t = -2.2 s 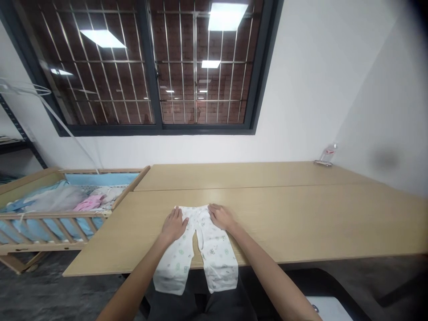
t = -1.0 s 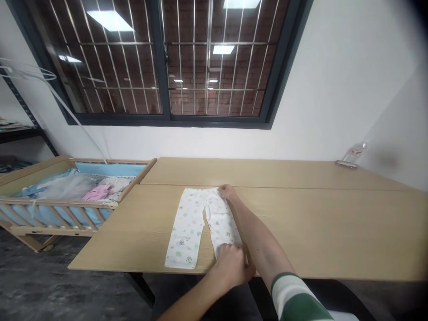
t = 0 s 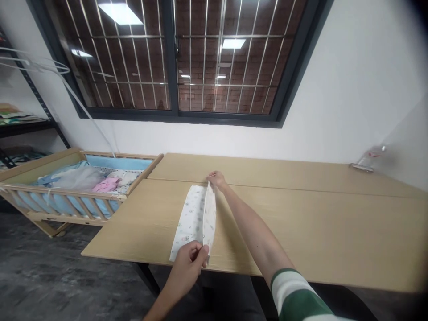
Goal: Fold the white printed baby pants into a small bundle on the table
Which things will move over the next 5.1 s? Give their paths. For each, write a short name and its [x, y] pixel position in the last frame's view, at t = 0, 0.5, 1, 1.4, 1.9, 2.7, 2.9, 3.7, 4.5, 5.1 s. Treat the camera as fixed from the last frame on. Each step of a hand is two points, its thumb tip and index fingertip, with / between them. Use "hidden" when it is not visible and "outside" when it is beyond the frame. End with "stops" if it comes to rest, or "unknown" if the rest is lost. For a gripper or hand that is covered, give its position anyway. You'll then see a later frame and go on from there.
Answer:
white printed baby pants: [198, 220] [193, 224] [192, 225] [192, 226] [194, 220] [192, 224] [192, 224] [208, 224] [213, 226] [213, 210]
left hand: [208, 243]/[203, 260] [181, 245]/[173, 262] [172, 252]/[168, 264] [196, 273]/[195, 249] [192, 278]/[193, 259] [191, 276]/[194, 255] [191, 275]/[194, 256] [200, 259]/[206, 255] [200, 259]/[208, 250] [204, 193]/[205, 192]
right hand: [207, 178]/[210, 176] [193, 183]/[194, 180] [191, 184]/[191, 183] [173, 213]/[169, 207] [176, 254]/[166, 238] [193, 199]/[190, 191] [194, 196]/[191, 189] [206, 214]/[201, 210] [228, 251]/[220, 250] [218, 193]/[218, 191]

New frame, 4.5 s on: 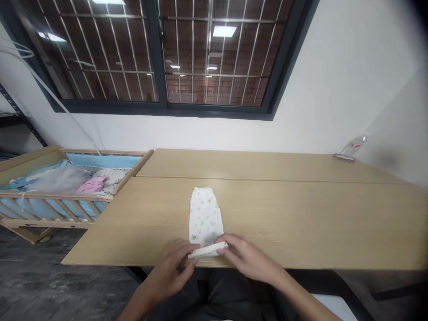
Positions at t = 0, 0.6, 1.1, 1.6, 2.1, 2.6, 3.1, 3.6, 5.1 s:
white printed baby pants: [205, 223] [206, 206] [205, 206] [205, 204] [205, 207] [206, 206] [207, 210] [206, 207] [205, 203]
left hand: [192, 258]/[200, 248] [197, 188]/[197, 188] [210, 226]/[205, 214] [211, 238]/[207, 223] [212, 238]/[207, 222] [194, 225]/[199, 222] [193, 220]/[197, 222] [198, 216]/[197, 213] [199, 211]/[194, 194]
right hand: [221, 249]/[213, 248] [211, 189]/[211, 186] [205, 195]/[202, 187] [192, 217]/[185, 208] [197, 199]/[193, 189] [209, 204]/[206, 202] [219, 234]/[212, 219] [218, 205]/[215, 207] [214, 209]/[214, 196]

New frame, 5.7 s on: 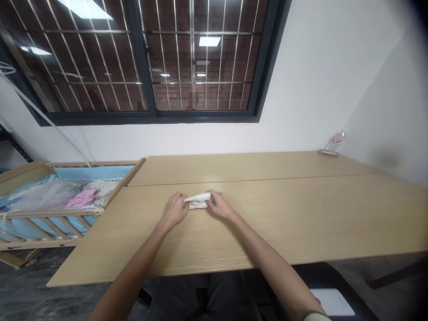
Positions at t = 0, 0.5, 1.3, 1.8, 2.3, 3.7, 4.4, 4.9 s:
white printed baby pants: [198, 201] [194, 213] [191, 207] [192, 212] [193, 212] outside outside outside
left hand: [187, 202]/[189, 199] [189, 216]/[183, 208] [206, 234]/[195, 222] [203, 229]/[195, 220] [188, 211]/[182, 213] unknown
right hand: [208, 201]/[205, 194] [195, 197]/[197, 191] [187, 224]/[178, 217] [191, 204]/[187, 196] [196, 204]/[196, 199] outside outside/[133, 305] [144, 311]/[141, 315]

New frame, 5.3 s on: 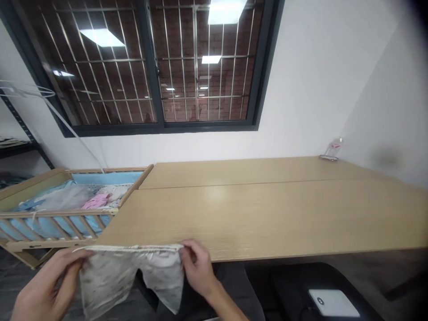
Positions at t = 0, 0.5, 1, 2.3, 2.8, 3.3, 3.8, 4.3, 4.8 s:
white printed baby pants: [132, 272] [195, 225] [197, 232] [199, 219] [197, 218] [196, 218] [182, 218] [179, 224] [179, 223]
right hand: [182, 247]/[176, 247] [219, 192]/[216, 193] [214, 206]/[210, 201] [214, 186]/[214, 187] [213, 191]/[213, 191] [210, 187]/[211, 187] [191, 182]/[193, 180] [181, 187]/[182, 183] [174, 187]/[175, 186]

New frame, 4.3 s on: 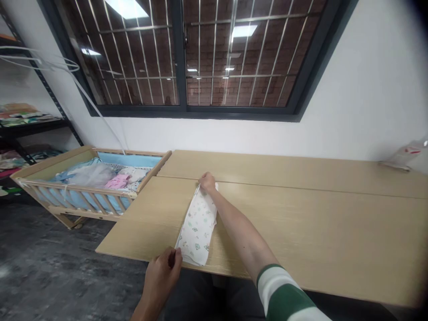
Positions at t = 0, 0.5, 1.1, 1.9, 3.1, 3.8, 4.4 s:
white printed baby pants: [199, 225] [198, 225] [200, 220] [197, 224] [213, 233] [212, 210] [213, 211]
left hand: [179, 248]/[176, 264] [180, 253]/[179, 250] [190, 280]/[195, 258] [189, 276]/[195, 255] [195, 279]/[200, 273] [204, 191]/[204, 193] [212, 222]/[207, 211]
right hand: [201, 182]/[202, 177] [195, 182]/[195, 180] [184, 249]/[174, 234] [202, 192]/[199, 185] [227, 271]/[219, 271] [220, 189]/[219, 190] [217, 191]/[216, 186]

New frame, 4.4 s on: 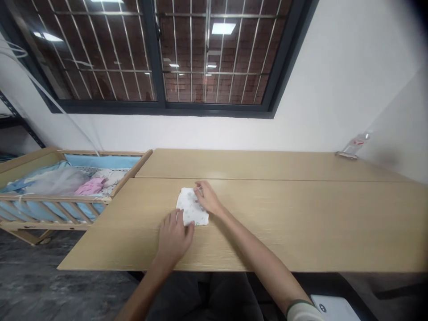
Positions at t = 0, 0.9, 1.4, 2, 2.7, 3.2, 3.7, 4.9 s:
left hand: [191, 219]/[186, 208] [192, 237]/[188, 223] [191, 236]/[188, 223] [181, 224]/[184, 222] [188, 222]/[189, 220] [186, 204]/[183, 207] [202, 213]/[197, 197] [187, 206]/[187, 201]
right hand: [196, 187]/[195, 182] [183, 201]/[179, 192] [195, 187]/[194, 179] [205, 231]/[199, 209] [213, 213]/[213, 218] [210, 197]/[209, 196] [196, 212]/[192, 199] [209, 202]/[209, 188]

